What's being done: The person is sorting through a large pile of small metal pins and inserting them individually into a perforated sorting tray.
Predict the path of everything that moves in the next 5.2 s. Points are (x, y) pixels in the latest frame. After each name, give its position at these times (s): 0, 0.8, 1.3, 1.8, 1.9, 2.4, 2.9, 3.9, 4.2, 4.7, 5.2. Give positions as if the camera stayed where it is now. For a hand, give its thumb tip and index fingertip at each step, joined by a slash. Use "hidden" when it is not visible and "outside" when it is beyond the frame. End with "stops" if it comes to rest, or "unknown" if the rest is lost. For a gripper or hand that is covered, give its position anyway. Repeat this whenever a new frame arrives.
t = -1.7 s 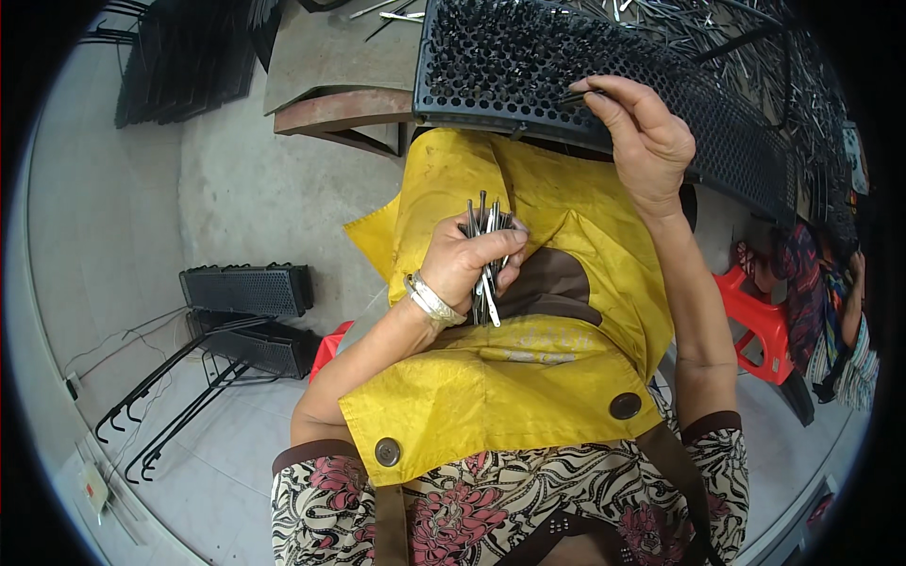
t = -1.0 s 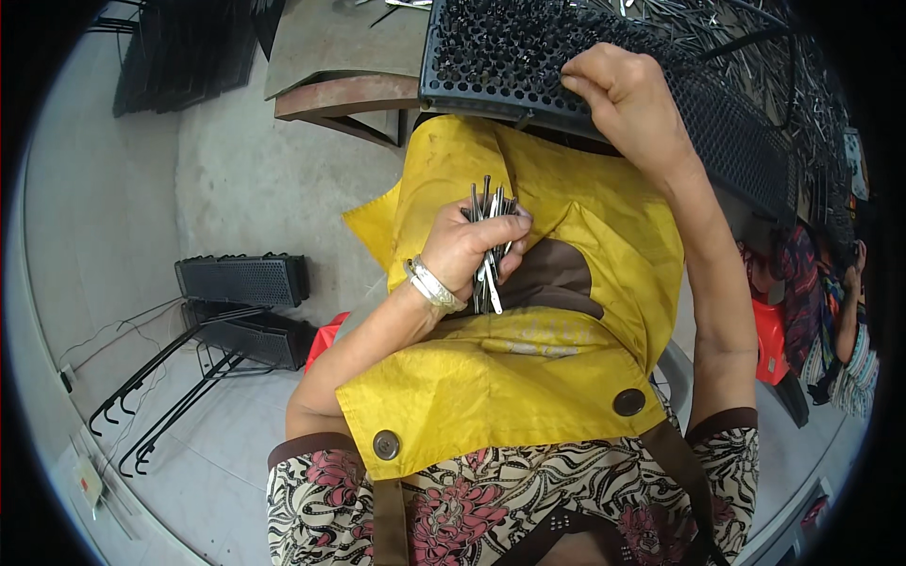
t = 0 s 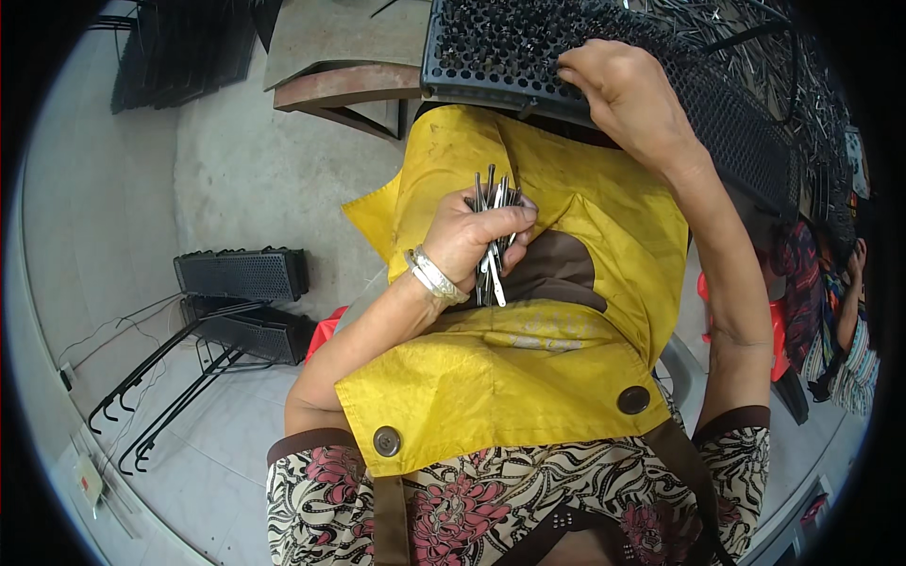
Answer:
bundle of metal pins: (494, 232) (459, 198) (473, 191) (546, 189) (550, 188) (503, 209) (507, 207) (503, 202) (508, 203) (521, 213) (520, 216)
metal pin: hidden hidden hidden hidden hidden (532, 230) (569, 206) hidden hidden hidden hidden
metal pin: hidden hidden hidden hidden hidden hidden hidden hidden (544, 216) (564, 219) (561, 225)
left hand: (532, 211)/(531, 214) (477, 163)/(481, 158) (529, 200)/(485, 143) (589, 218)/(582, 179) (589, 215)/(581, 175) (528, 210)/(521, 201) (537, 220)/(529, 203) (534, 206)/(528, 191) (542, 212)/(538, 198) (558, 226)/(550, 209) (553, 233)/(541, 206)
right hand: (573, 75)/(571, 65) (534, 192)/(517, 172) (525, 177)/(491, 169) (565, 176)/(552, 164) (567, 179)/(559, 165) (553, 238)/(537, 231) (575, 206)/(574, 193) (603, 116)/(606, 94) (551, 204)/(546, 194) (571, 193)/(570, 182) (563, 200)/(567, 188)

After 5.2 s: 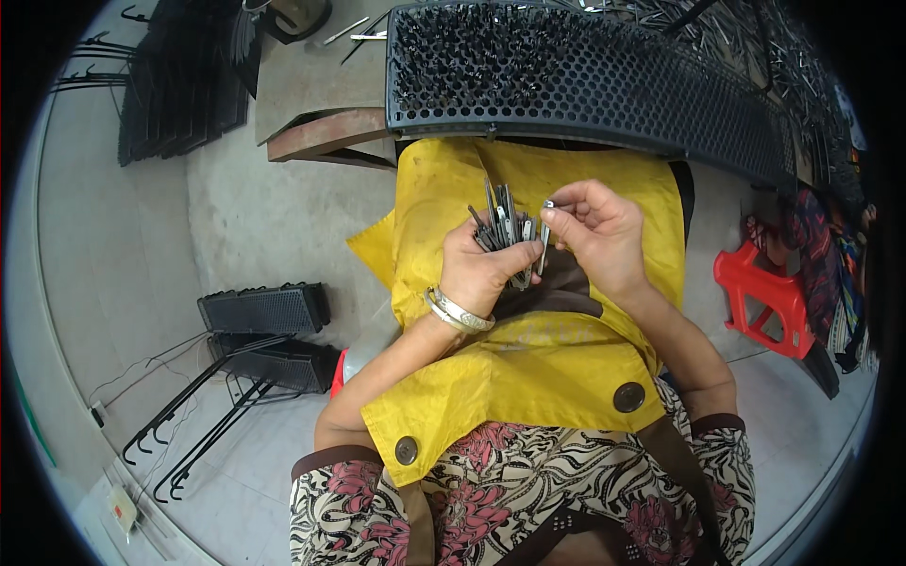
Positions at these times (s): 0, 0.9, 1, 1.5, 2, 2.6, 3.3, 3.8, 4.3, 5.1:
bundle of metal pins: (505, 235) (496, 231) (495, 232) (500, 219) (552, 167) (543, 176) (545, 168) (545, 172) (541, 166) (534, 168)
metal pin: (545, 238) (556, 56) (551, 60) hidden hidden hidden hidden hidden hidden hidden
metal pin: hidden (530, 228) (529, 228) (539, 215) (623, 72) hidden hidden hidden hidden hidden
metal pin: hidden hidden hidden hidden hidden (576, 184) (616, 64) hidden hidden hidden
left hand: (538, 247)/(525, 222) (528, 236)/(518, 221) (528, 236)/(516, 221) (536, 225)/(520, 205) (588, 166)/(574, 153) (579, 173)/(568, 164) (578, 163)/(564, 151) (577, 172)/(560, 157) (577, 161)/(566, 150) (573, 160)/(554, 146)
right hand: (544, 214)/(547, 201) (562, 56)/(569, 45) (557, 63)/(560, 51) (552, 189)/(550, 174) (644, 69)/(646, 53) (578, 58)/(574, 42) (635, 57)/(636, 47) (583, 48)/(581, 40) (607, 122)/(601, 112) (575, 63)/(569, 49)

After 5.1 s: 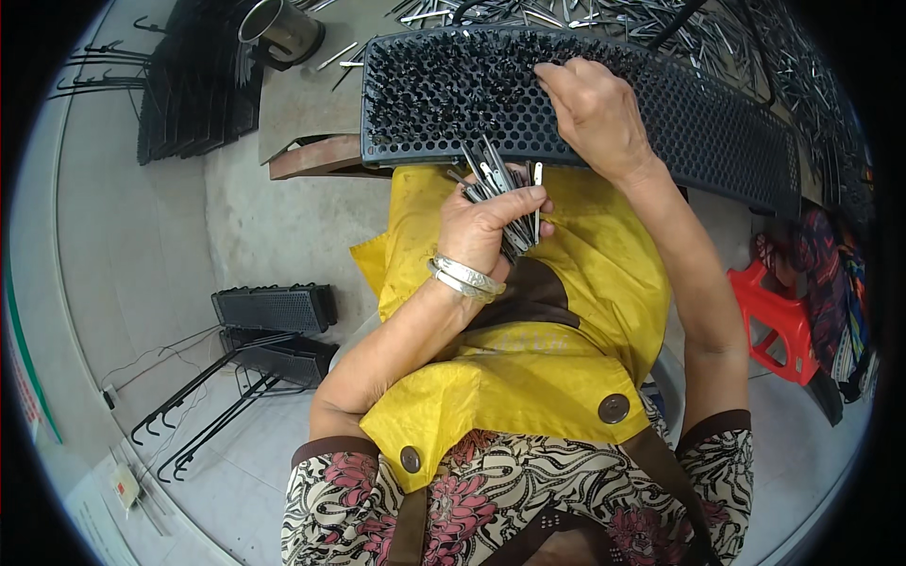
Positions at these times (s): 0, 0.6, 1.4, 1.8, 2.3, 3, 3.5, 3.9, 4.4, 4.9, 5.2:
bundle of metal pins: (503, 198) (505, 194) (509, 204) (516, 204) (516, 210) (524, 216) (513, 210) (514, 211) (512, 212) (515, 213) (507, 209)
metal pin: hidden hidden (543, 198) (563, 160) hidden hidden hidden hidden hidden hidden hidden
metal pin: hidden hidden hidden hidden hidden (554, 194) (582, 137) (550, 76) hidden hidden hidden
metal pin: hidden hidden hidden hidden hidden hidden (532, 178) (537, 181) (535, 180) (545, 180) (554, 94)
left hand: (540, 191)/(525, 175) (544, 188)/(529, 174) (548, 199)/(532, 186) (553, 193)/(544, 189) (557, 203)/(546, 202) (564, 204)/(559, 205) (544, 194)/(544, 200) (546, 200)/(546, 204) (545, 200)/(545, 202) (552, 206)/(547, 203) (537, 204)/(536, 191)
right hand: (553, 85)/(547, 72) (553, 172)/(548, 164) (536, 93)/(530, 82) (568, 130)/(570, 118) (548, 59)/(555, 54) (552, 161)/(548, 164) (601, 108)/(589, 108) (560, 72)/(556, 62) (529, 87)/(533, 80) (544, 152)/(543, 142) (566, 78)/(573, 70)

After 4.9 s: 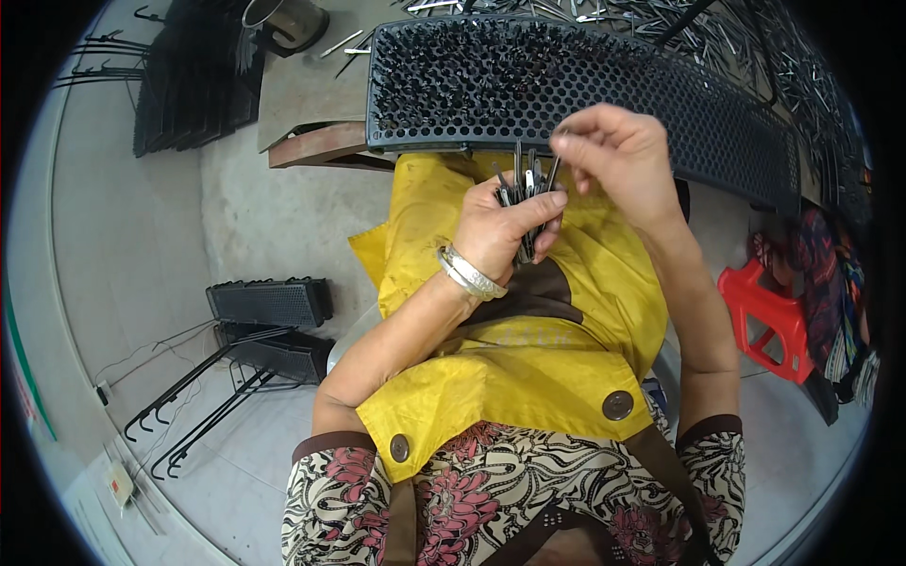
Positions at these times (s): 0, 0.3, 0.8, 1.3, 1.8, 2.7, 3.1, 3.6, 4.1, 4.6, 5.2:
bundle of metal pins: (522, 202) (515, 198) (509, 203) (515, 197) (512, 200) (498, 197) (499, 196) (491, 192) (489, 193) (488, 192) (496, 195)
metal pin: (553, 170) (563, 85) hidden hidden hidden hidden hidden hidden hidden hidden hidden
metal pin: hidden hidden hidden (547, 193) (587, 93) hidden hidden hidden hidden hidden hidden
metal pin: hidden hidden hidden hidden (544, 194) (534, 187) (571, 73) hidden hidden hidden hidden
metal pin: hidden hidden hidden hidden hidden hidden hidden (525, 171) (553, 106) hidden hidden
metal pin: hidden hidden hidden hidden hidden hidden hidden hidden (521, 175) (522, 179) (509, 115)
left hand: (560, 195)/(555, 193) (546, 194)/(544, 181) (532, 177)/(539, 178) (546, 189)/(546, 180) (540, 192)/(537, 188) (532, 185)/(526, 175) (525, 182)/(521, 170) (527, 182)/(513, 166) (520, 180)/(506, 168) (525, 181)/(511, 166) (533, 185)/(523, 178)
right hand: (554, 142)/(552, 132) (576, 70)/(583, 62) (580, 131)/(586, 112) (564, 176)/(569, 155) (594, 99)/(603, 83) (540, 138)/(542, 121) (563, 79)/(571, 65) (531, 146)/(532, 128) (569, 91)/(577, 76) (536, 137)/(535, 123) (526, 109)/(529, 94)

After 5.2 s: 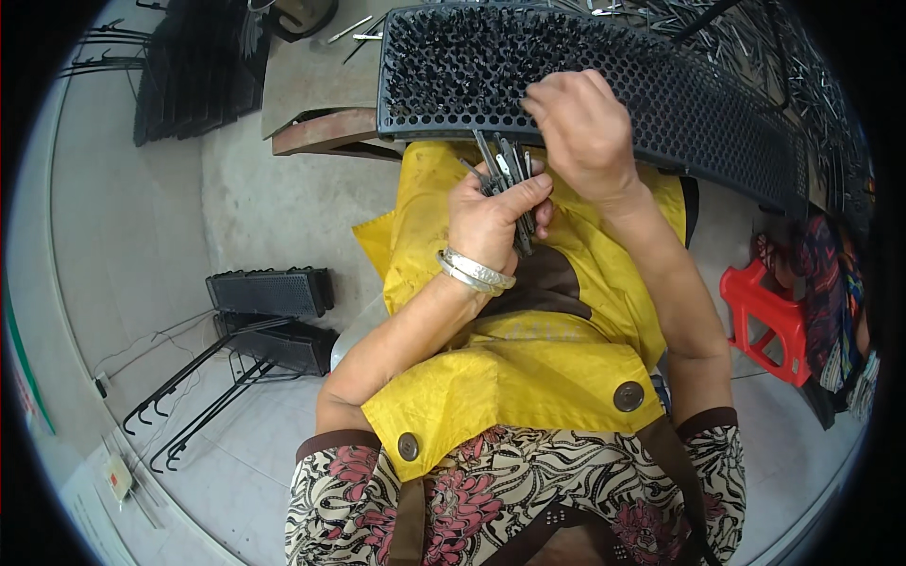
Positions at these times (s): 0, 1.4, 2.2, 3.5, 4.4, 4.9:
bundle of metal pins: (508, 187) (547, 174) (554, 195) (552, 178) stops
metal pin: hidden (580, 167) (636, 38) hidden hidden hidden
metal pin: hidden hidden (587, 189) (612, 55) hidden hidden
left hand: (547, 178)/(536, 170) (575, 155)/(574, 153) (587, 186)/(583, 191) (575, 164)/(579, 159) (579, 162)/(574, 163) (583, 169)/(577, 174)
right hand: (542, 99)/(547, 84) (594, 191)/(613, 172) (631, 39)/(642, 34) (626, 45)/(638, 35) (616, 94)/(622, 88) (588, 60)/(591, 51)

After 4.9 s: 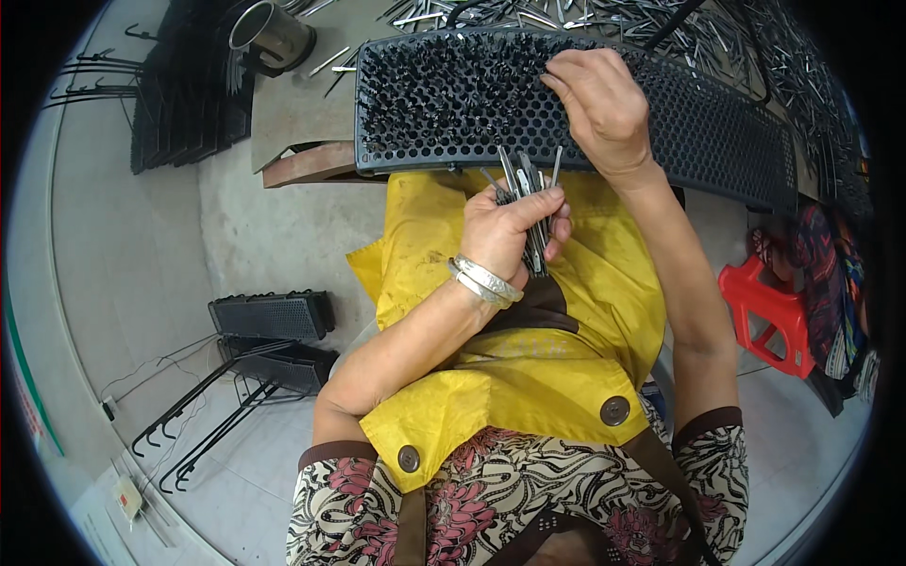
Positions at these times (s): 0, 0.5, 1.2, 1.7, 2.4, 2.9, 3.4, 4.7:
metal pin: (555, 175) (549, 168) (559, 168) (568, 81) hidden hidden hidden hidden
right hand: (557, 77)/(558, 69) (564, 99)/(562, 75) (558, 157)/(560, 141) (578, 74)/(589, 56) (557, 105)/(555, 93) (571, 146)/(563, 147) (567, 164)/(566, 154) (582, 153)/(581, 142)

